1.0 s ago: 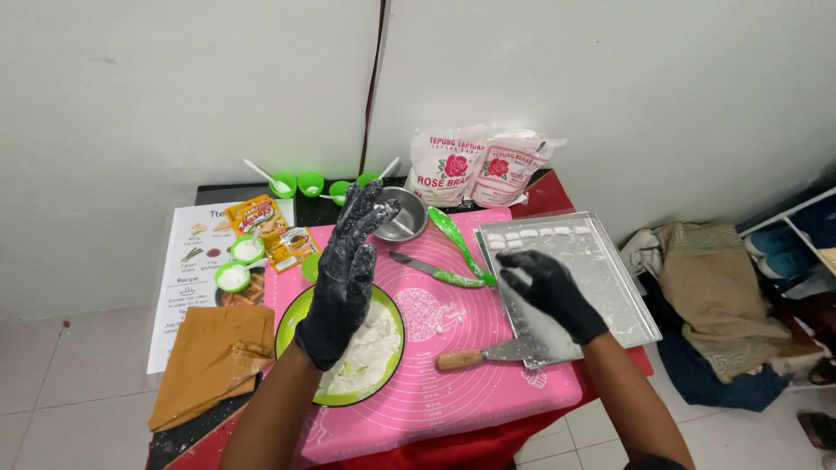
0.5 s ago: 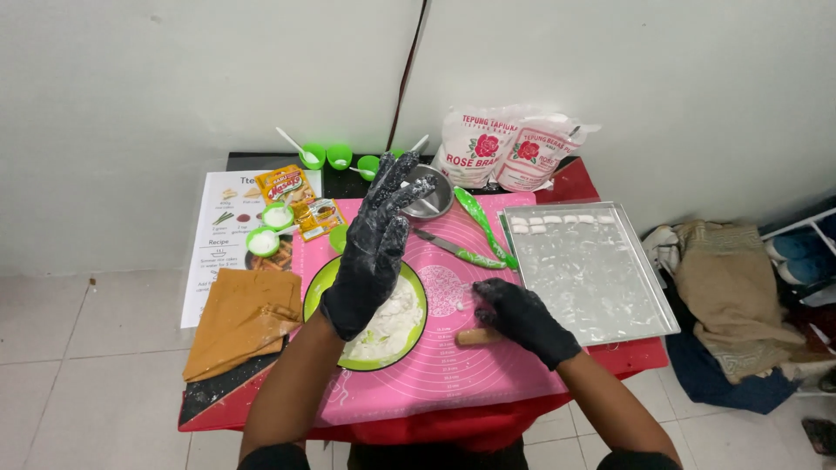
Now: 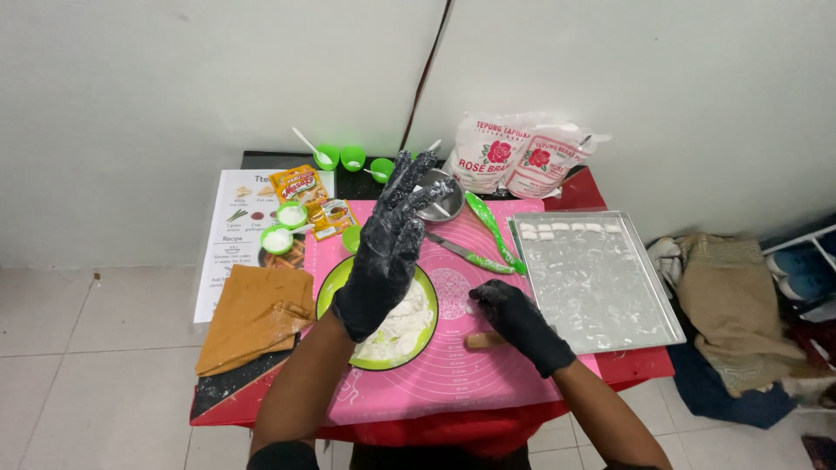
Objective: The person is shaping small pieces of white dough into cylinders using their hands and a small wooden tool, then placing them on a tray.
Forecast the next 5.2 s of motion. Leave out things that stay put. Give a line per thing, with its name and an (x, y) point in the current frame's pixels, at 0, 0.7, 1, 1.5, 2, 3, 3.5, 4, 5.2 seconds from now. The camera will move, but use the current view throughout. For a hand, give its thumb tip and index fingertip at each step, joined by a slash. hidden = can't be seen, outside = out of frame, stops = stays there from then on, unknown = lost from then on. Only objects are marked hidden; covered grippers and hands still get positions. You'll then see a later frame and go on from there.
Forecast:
white dough: (398, 326) (398, 326) (398, 326) (398, 326) (398, 326) (384, 329) (408, 292) (410, 301) (398, 293)
left hand: (423, 222)/(449, 186) (411, 214)/(431, 174) (408, 205)/(417, 160) (404, 201)/(407, 154) (412, 184)/(420, 149) (405, 177)/(418, 141) (389, 188)/(406, 154) (409, 185)/(434, 154) (399, 182)/(422, 149)
right hand: (472, 309)/(463, 303) (461, 309)/(450, 301) (404, 312)/(399, 301) (406, 301)/(406, 286) (416, 319)/(394, 285) (380, 314)/(374, 285) (376, 339)/(355, 328) (379, 345)/(362, 332) (396, 305)/(380, 306)

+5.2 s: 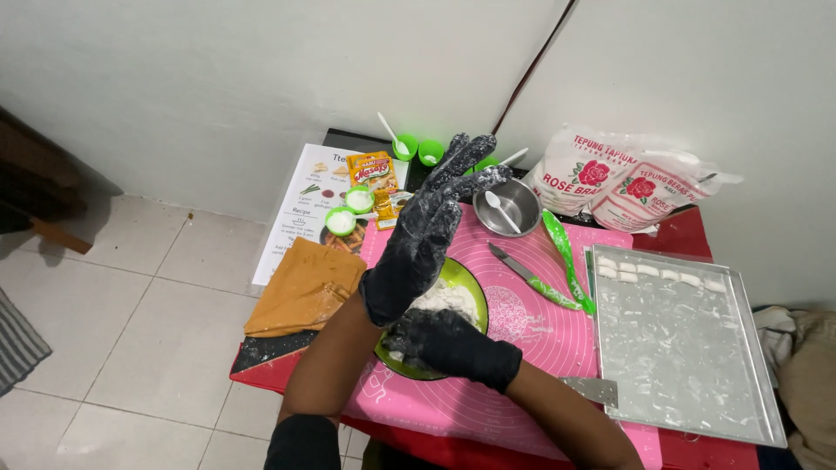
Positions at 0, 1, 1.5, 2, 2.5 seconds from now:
white dough: (443, 304) (421, 339) stops
left hand: (465, 202)/(499, 169) (473, 210)/(506, 182) (475, 213)/(510, 183) (478, 217)/(512, 184) (469, 219)/(511, 188)
right hand: (438, 316)/(422, 313) (424, 333)/(419, 318) (420, 340)/(413, 321) (420, 335)/(415, 315) (421, 328)/(411, 320)

